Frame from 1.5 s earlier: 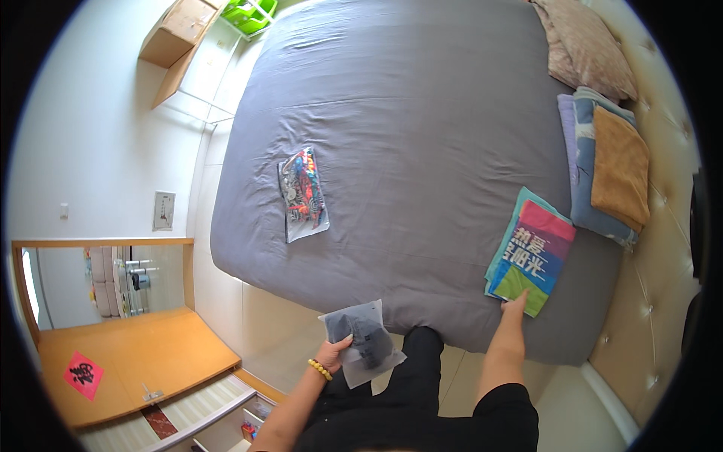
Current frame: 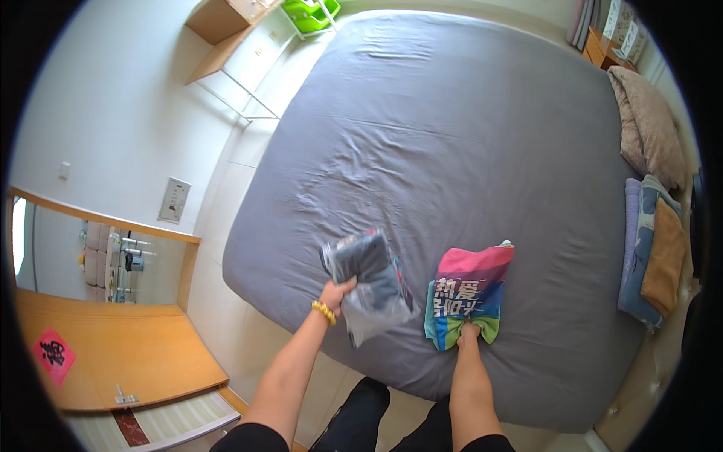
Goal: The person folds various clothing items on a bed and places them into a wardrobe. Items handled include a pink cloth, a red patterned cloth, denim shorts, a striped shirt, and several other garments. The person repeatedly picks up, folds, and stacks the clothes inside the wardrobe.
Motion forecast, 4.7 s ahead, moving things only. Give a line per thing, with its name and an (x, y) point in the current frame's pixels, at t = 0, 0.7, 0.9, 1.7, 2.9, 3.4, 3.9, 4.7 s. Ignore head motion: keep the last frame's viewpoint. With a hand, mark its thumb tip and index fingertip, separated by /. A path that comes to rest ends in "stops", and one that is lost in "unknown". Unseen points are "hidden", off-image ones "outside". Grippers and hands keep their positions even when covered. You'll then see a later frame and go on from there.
dark garment in frosted bag: (367, 282) (308, 431) (285, 436) hidden outside outside outside outside
patterned garment in clear bag: (396, 277) (336, 423) (326, 441) hidden outside outside outside outside
folded teal and multicolored towels: (468, 294) (483, 341) (427, 366) outside outside outside outside outside
left hand: (354, 282)/(356, 276) (296, 432)/(304, 425) (280, 435)/(288, 429) outside outside outside outside outside
right hand: (469, 316)/(475, 317) (484, 330)/(494, 320) (398, 324)/(420, 303) outside outside outside outside outside

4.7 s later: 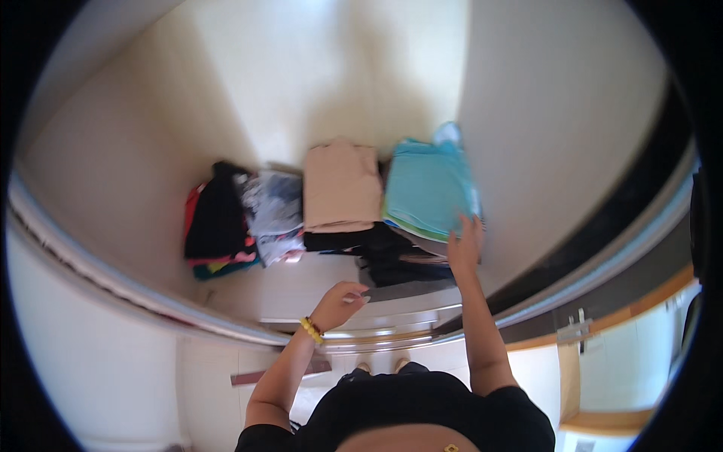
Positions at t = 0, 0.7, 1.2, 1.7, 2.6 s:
striped sliding wardrobe door: (136, 296) (137, 291) (159, 290) (211, 309) (410, 282)
left hand: (361, 298)/(361, 287) (231, 314)/(206, 314) (236, 305)/(207, 303) (318, 307)/(288, 295) (434, 278)/(425, 257)
right hand: (457, 235)/(467, 218) (425, 349)/(425, 339) (438, 402)/(437, 398) (476, 410)/(476, 406) (565, 417)/(565, 413)

